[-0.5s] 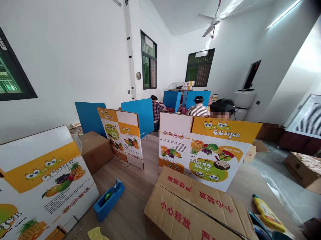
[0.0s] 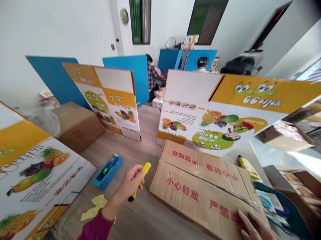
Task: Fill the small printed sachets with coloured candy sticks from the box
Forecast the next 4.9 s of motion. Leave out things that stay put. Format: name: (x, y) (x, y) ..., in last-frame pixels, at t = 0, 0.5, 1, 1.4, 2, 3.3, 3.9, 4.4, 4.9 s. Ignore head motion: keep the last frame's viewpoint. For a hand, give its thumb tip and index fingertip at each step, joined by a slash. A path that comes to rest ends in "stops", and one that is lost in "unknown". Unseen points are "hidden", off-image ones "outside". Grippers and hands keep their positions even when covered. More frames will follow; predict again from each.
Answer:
brown carton with red lettering: (203, 190) (202, 192) (202, 190) (202, 189) (197, 197) (182, 194) (193, 193) (198, 199) (189, 200)
yellow utility knife: (140, 180) (145, 142) (137, 164) (128, 210) (137, 196) hidden hidden hidden hidden
left hand: (149, 173)/(146, 176) (158, 150)/(156, 156) (154, 174)/(151, 182) (133, 195)/(130, 197) (127, 178)/(124, 177) outside/(192, 215) outside/(199, 225) outside/(205, 239) (183, 202)/(184, 201)

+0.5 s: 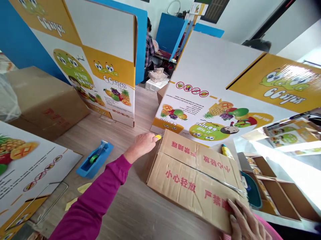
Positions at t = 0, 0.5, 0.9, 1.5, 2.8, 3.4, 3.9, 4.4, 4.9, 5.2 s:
brown carton with red lettering: (196, 179) (195, 176) (196, 175) (190, 183) (175, 179) (183, 176) (187, 181) (178, 181) (183, 177) (184, 176)
yellow utility knife: (157, 138) (146, 173) (131, 237) (140, 208) outside hidden hidden hidden hidden hidden
clear plastic liner bag: hidden hidden hidden (196, 183) (196, 183) (196, 183) (196, 183) (196, 183) (236, 187) (246, 197)
left hand: (155, 137)/(153, 144) (151, 164)/(147, 171) (126, 184)/(122, 184) (118, 167)/(116, 165) outside/(185, 199) (188, 226)/(189, 205) outside/(196, 220) (178, 189)/(179, 188) (132, 161)/(137, 162) (170, 169)/(182, 156)
right hand: (233, 217)/(229, 198) (231, 214)/(229, 197) (234, 210)/(240, 196) outside outside (228, 166)/(221, 156) (226, 178)/(220, 165) (192, 185)/(184, 170) (290, 181)/(280, 175) (317, 216)/outside

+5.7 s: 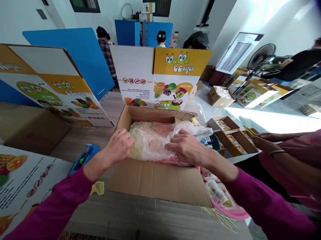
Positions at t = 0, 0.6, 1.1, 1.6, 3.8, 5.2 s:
clear plastic liner bag: (160, 141) (158, 183) (151, 166) (151, 140) (157, 175) (168, 164)
left hand: (130, 144)/(132, 148) (120, 206)/(122, 214) (118, 164)/(119, 171) (142, 119)/(125, 128) (129, 157)/(130, 142) (167, 126)/(171, 126)
right hand: (174, 148)/(171, 152) (168, 198)/(158, 181) (166, 151)/(163, 155) (165, 173)/(157, 181) (181, 158)/(171, 149) (189, 140)/(186, 130)

